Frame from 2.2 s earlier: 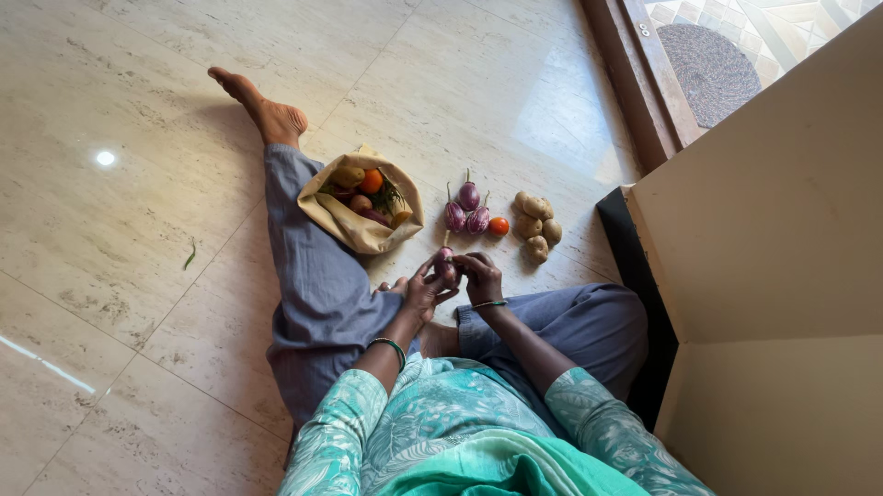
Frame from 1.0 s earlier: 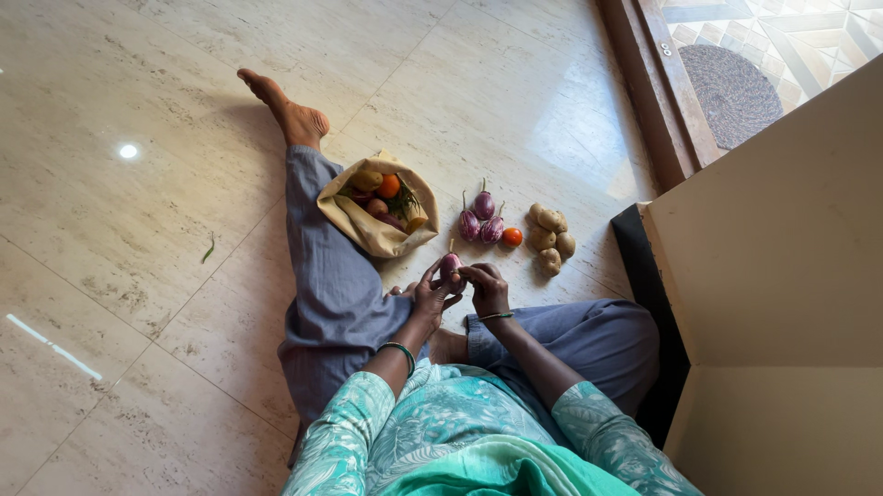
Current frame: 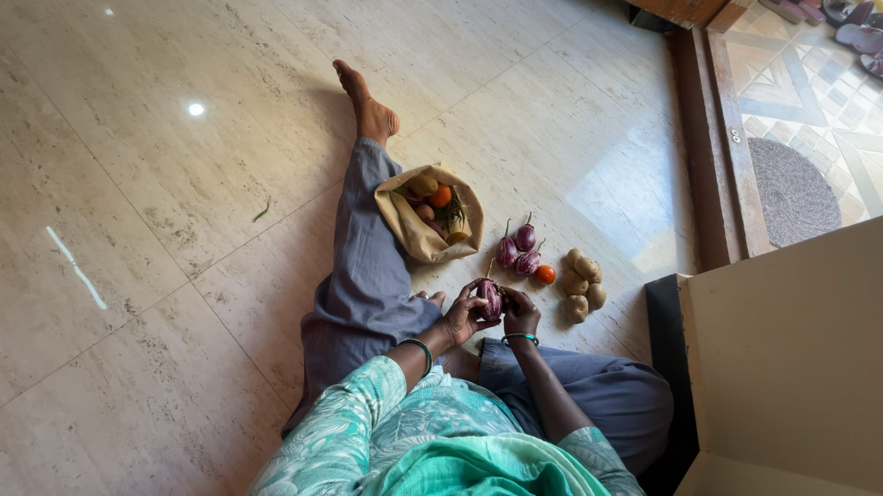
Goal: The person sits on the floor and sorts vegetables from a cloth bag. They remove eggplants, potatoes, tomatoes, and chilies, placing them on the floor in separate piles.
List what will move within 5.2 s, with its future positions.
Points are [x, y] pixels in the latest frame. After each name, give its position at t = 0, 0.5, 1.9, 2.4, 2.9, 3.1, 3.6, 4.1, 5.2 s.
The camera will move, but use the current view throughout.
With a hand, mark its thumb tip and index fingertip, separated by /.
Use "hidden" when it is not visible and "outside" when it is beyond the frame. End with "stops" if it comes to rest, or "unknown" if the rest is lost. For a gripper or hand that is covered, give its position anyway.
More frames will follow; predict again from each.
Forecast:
left hand: [486, 300]/[485, 279] [482, 290]/[481, 277] [487, 292]/[479, 275] [491, 294]/[494, 283] [479, 288]/[484, 282] [475, 282]/[480, 272] [486, 288]/[483, 274] stops

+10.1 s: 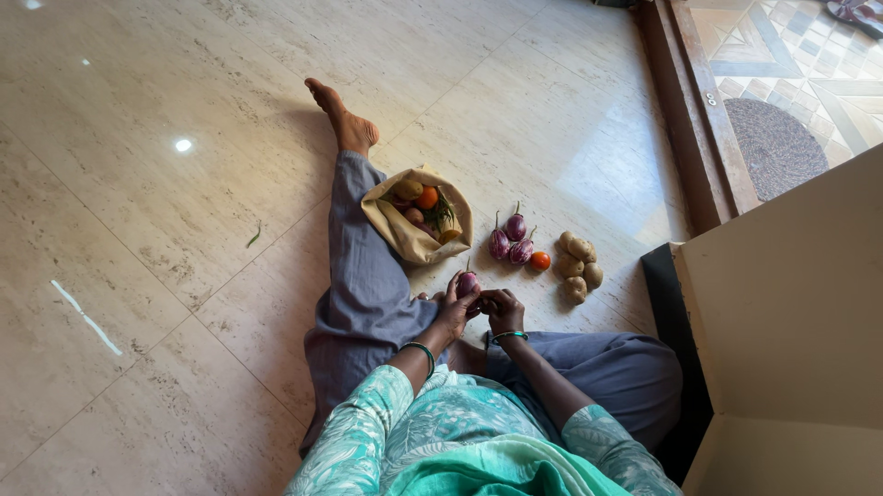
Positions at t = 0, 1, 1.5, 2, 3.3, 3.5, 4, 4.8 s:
purple striped eggplant: [468, 287] [469, 285] [483, 294] [487, 295] [484, 292] [477, 288] [484, 289] [466, 283]
left hand: [478, 285]/[465, 268] [481, 287]/[468, 269] [491, 293]/[486, 274] [493, 294]/[480, 270] [489, 297]/[476, 270] [495, 297]/[484, 269] [494, 301]/[480, 270] [484, 298]/[468, 266]
right hand: [487, 300]/[483, 294] [491, 297]/[487, 289] [501, 290]/[497, 280] [500, 286]/[497, 275] [502, 288]/[498, 276] [497, 290]/[490, 281] [500, 286]/[496, 274] [487, 292]/[480, 284]

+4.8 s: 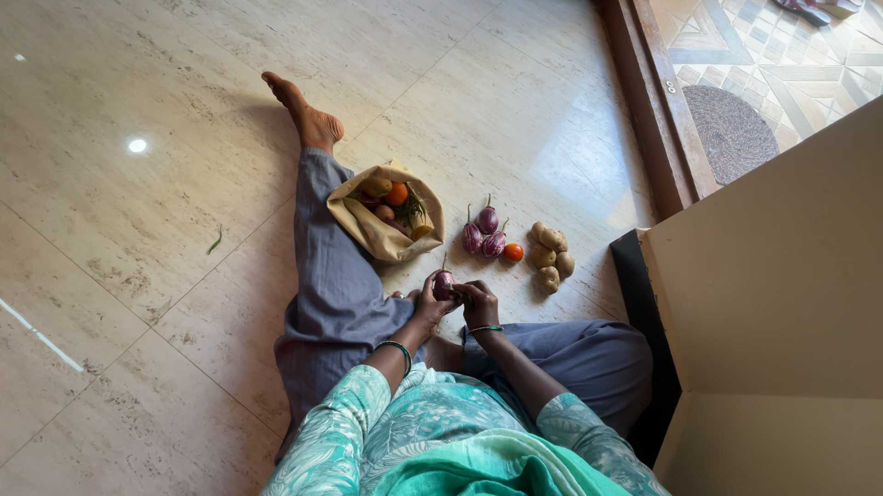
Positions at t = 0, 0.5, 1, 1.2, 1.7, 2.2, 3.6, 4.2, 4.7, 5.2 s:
left hand: [462, 299]/[444, 267] [462, 296]/[441, 266] [472, 308]/[454, 271] [466, 301]/[440, 268] [464, 299]/[445, 262] [464, 301]/[443, 261] [471, 302]/[456, 266] [463, 288]/[453, 264] [452, 279]/[439, 261] [452, 280]/[439, 261]
right hand: [464, 293]/[457, 286] [463, 289]/[450, 280] [471, 288]/[464, 279] [469, 290]/[462, 282] [467, 293]/[459, 286] [464, 292]/[457, 286] [468, 291]/[462, 284] [479, 285]/[473, 275] [466, 291]/[461, 283] [467, 293]/[462, 285]

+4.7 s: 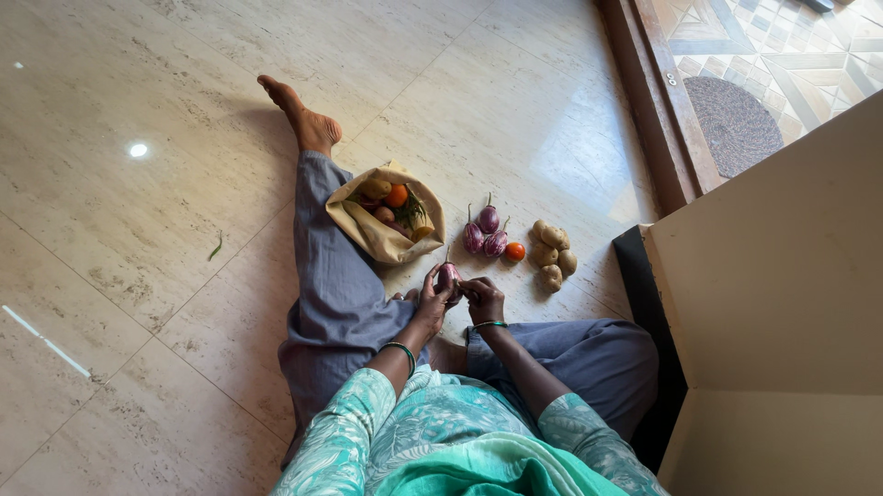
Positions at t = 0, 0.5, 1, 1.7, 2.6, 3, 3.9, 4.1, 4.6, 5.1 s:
purple striped eggplant: [447, 281] [446, 279] [449, 279] [460, 290] [468, 289] [468, 288] [462, 286] [448, 276] [452, 281] [463, 287]
left hand: [454, 279]/[440, 261] [455, 280]/[441, 261] [459, 283]/[444, 261] [472, 294]/[463, 268] [473, 295]/[460, 269] [473, 292]/[462, 267] [473, 291]/[460, 264] [457, 280]/[442, 257] [466, 285]/[451, 264] [467, 285]/[459, 263]
right hand: [469, 291]/[463, 282] [469, 293]/[465, 285] [469, 291]/[464, 283] [475, 279]/[471, 270] [483, 281]/[480, 272] [481, 280]/[478, 272] [479, 283]/[476, 272] [469, 291]/[466, 284] [473, 290]/[470, 283] [481, 285]/[477, 275]

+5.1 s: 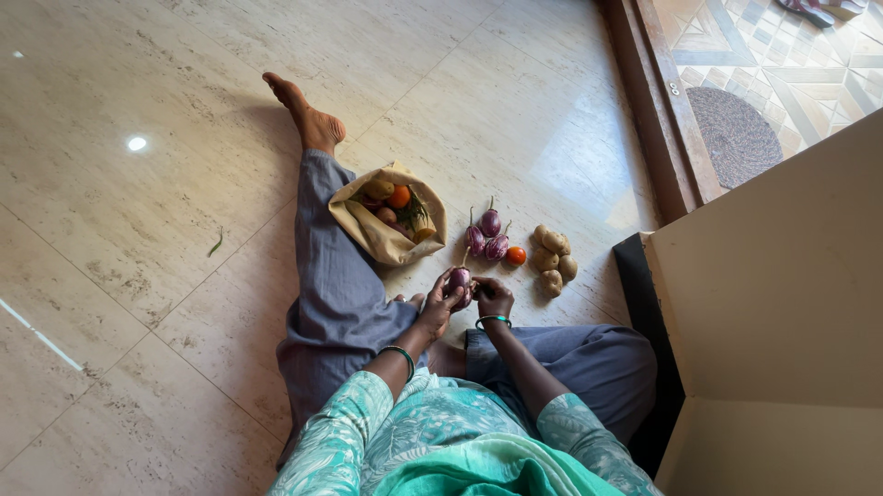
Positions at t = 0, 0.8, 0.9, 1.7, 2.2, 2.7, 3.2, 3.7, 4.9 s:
purple striped eggplant: [459, 287] [450, 280] [458, 287] [455, 282] [453, 283] [449, 276] [448, 273] [459, 281] [453, 274]
right hand: [477, 285]/[474, 275] [471, 286]/[467, 279] [473, 281]/[471, 274] [471, 281]/[469, 272] [473, 283]/[471, 273] [467, 285]/[466, 278] [470, 283]/[468, 276] [480, 279]/[477, 269] [459, 301]/[467, 272]

